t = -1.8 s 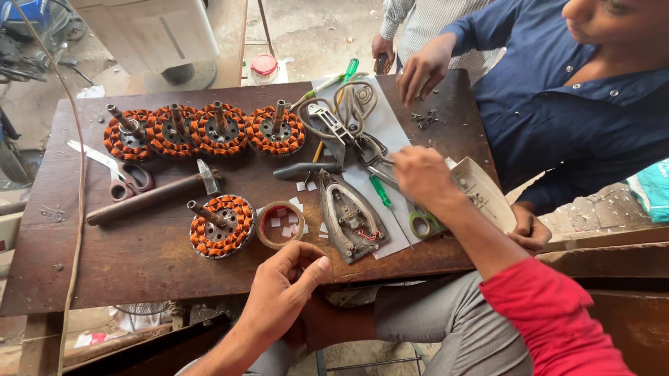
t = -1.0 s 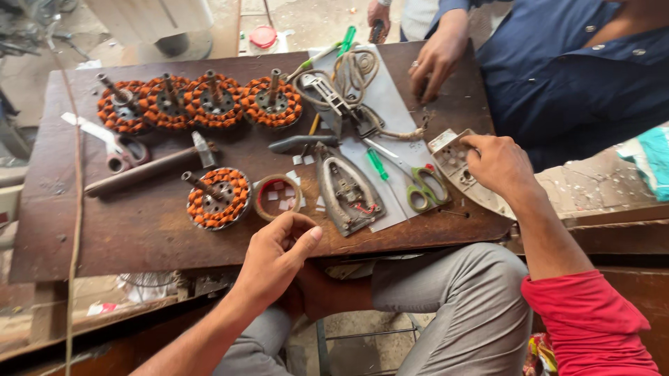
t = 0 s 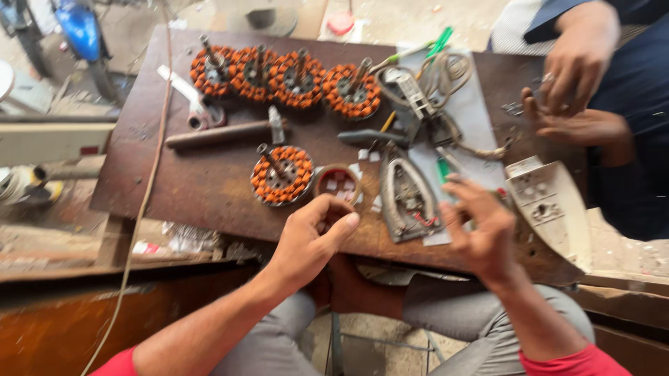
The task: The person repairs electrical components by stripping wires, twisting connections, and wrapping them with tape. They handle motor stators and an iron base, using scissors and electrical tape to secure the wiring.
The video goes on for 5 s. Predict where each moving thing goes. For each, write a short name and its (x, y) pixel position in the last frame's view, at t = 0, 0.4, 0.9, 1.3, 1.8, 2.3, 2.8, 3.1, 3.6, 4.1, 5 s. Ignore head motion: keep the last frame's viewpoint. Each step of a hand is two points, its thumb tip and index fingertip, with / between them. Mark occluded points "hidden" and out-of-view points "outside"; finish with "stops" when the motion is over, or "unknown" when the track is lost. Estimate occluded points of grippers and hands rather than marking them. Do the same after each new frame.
left hand: (355, 218)/(353, 216) (358, 222)/(357, 224) (355, 219)/(354, 221) (354, 217)/(353, 220) (356, 218)/(354, 222) (356, 218)/(355, 222) (356, 220)/(355, 223) (356, 219)/(355, 222) (355, 219)/(354, 221) (354, 219)/(353, 221) (373, 232)/(371, 232)
right hand: (447, 204)/(451, 186) (436, 209)/(436, 191) (437, 207)/(436, 194) (438, 207)/(437, 192) (438, 205)/(437, 192) (438, 205)/(437, 191) (437, 206)/(435, 192) (437, 205)/(435, 192) (437, 206)/(436, 193) (444, 197)/(441, 186) (533, 23)/(592, 20)

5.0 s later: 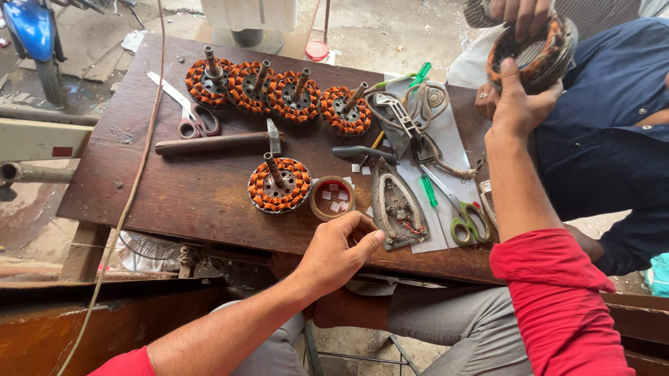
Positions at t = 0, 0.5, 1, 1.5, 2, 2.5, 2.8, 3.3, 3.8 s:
copper-wound hollow motor stator: (531, 54) (514, 94) (398, 173) (352, 170) (402, 224) (374, 199) (338, 173) (314, 168) (239, 197)
left hand: (381, 236)/(376, 237) (386, 230)/(370, 209) (397, 238)/(324, 151) (302, 186)/(335, 150) (369, 241)/(386, 208) (362, 233)/(353, 171) (339, 222)/(311, 151) (329, 214)/(282, 146) (267, 228)/(184, 187)
right hand: (506, 63)/(549, 65) (496, 115)/(531, 97) (410, 204)/(406, 177) (400, 250)/(388, 193) (352, 263)/(377, 189) (348, 252)/(358, 197) (384, 218)/(369, 189) (382, 212)/(366, 193) (379, 208)/(367, 205)

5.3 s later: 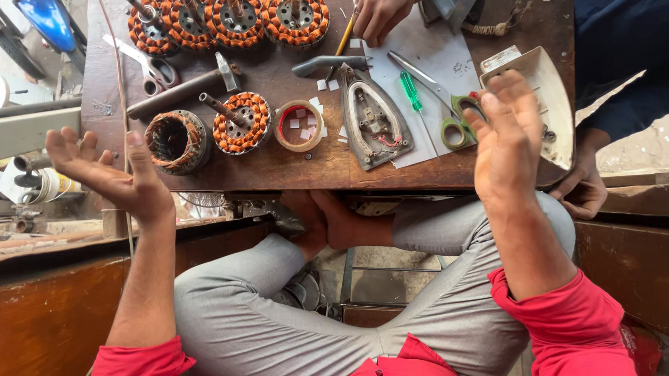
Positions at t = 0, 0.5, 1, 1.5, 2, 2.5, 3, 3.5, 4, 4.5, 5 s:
crumpled newspaper wrapping: hidden hidden hidden hidden hidden hidden hidden outside outside (452, 26) (305, 181)
left hand: (137, 150)/(55, 146) (125, 142)/(55, 141) (111, 144)/(49, 143) (106, 147)/(56, 148) (108, 149)/(65, 144) (107, 150)/(64, 145) (107, 148)/(65, 145) (112, 143)/(72, 139) (145, 134)/(94, 126) (231, 119)/(175, 92) (255, 140)/(211, 109)
right hand: (487, 96)/(498, 72) (436, 130)/(410, 150) (397, 155)/(376, 172) (387, 162)/(372, 176) (382, 167)/(368, 176) (377, 170)/(366, 175) (377, 168)/(367, 174) (410, 118)/(419, 99) outside (453, 54)/(498, 0) (313, 206)/(323, 164)

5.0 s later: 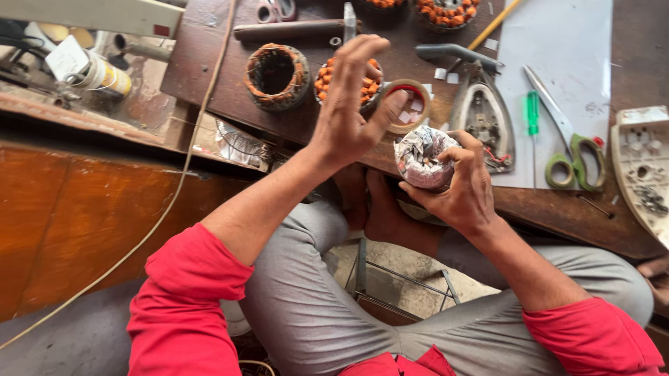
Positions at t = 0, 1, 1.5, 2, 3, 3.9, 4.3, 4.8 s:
crumpled newspaper wrapping: (426, 158) (425, 156) (426, 156) (447, 148) (450, 139) (438, 149) (433, 156) (434, 160)
left hand: (401, 97)/(382, 46) (426, 194)/(426, 116) (419, 190)/(428, 120) (432, 161)/(418, 124) (437, 181)/(444, 146) (391, 180)/(410, 170) (396, 180)/(427, 167) (396, 183)/(408, 174)
right hand: (403, 185)/(444, 148) (427, 159)/(428, 155) (444, 162)/(446, 147) (495, 113)/(500, 111) (463, 159)/(464, 141) (441, 184)/(447, 149) (452, 228)/(443, 205) (447, 185)/(435, 160)

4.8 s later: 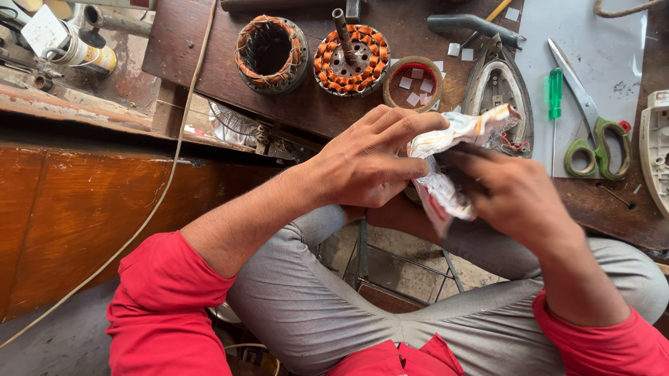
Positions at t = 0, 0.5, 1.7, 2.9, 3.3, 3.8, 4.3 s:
motor stator with tan taped windings: hidden hidden (481, 141) (579, 175) (551, 167) (523, 154) (522, 149)
crumpled newspaper wrapping: (452, 159) (456, 158) (471, 52) (428, 206) (401, 249) (433, 248) (413, 252)
left hand: (407, 181)/(421, 173) (415, 180)/(428, 175) (421, 41)/(419, 49) (446, 186)/(475, 142) (466, 232)/(445, 163) (460, 213)/(484, 117) (455, 211)/(484, 131)
right hand: (462, 181)/(449, 154) (451, 191)/(445, 161) (514, 176)/(493, 139) outside/(582, 184) (654, 187)/(557, 133) (492, 198)/(494, 176) (480, 185)/(491, 169)

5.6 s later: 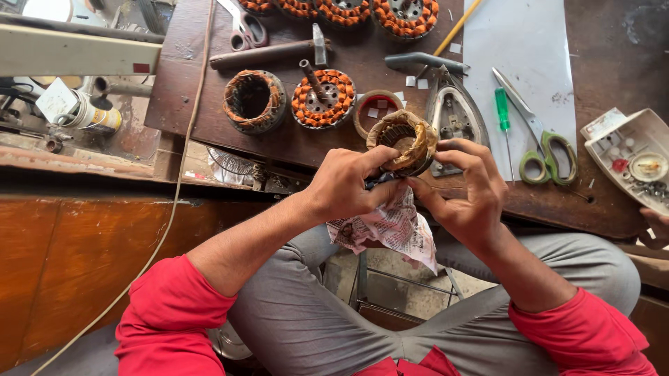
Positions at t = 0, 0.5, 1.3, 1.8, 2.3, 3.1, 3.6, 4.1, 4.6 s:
motor stator with tan taped windings: (402, 143) (396, 148) (401, 161) (412, 175) (396, 155) (390, 149) (391, 147) (402, 143) (392, 142)
crumpled newspaper wrapping: (385, 226) (377, 224) (371, 223) (365, 233) (346, 202) (341, 208) (348, 210) (357, 226) (365, 241)
green-handled scissors: (540, 141) (540, 141) (540, 141) (540, 141) (540, 141) (540, 141) (540, 141) (557, 134) (557, 132)
left hand: (401, 189)/(399, 154) (392, 191)/(391, 158) (385, 197)/(383, 179) (391, 206)/(395, 190) (368, 170)/(382, 151) (362, 172)/(374, 154) (370, 173)/(383, 155) (397, 183)/(374, 174) (397, 183)/(391, 177)
right hand: (412, 180)/(441, 155) (430, 171)/(434, 163) (448, 164)/(444, 146) (459, 156)/(448, 148) (433, 164)/(428, 156) (408, 192)/(417, 170) (425, 173)/(428, 162) (551, 148)/(566, 132) (549, 162)/(573, 139)

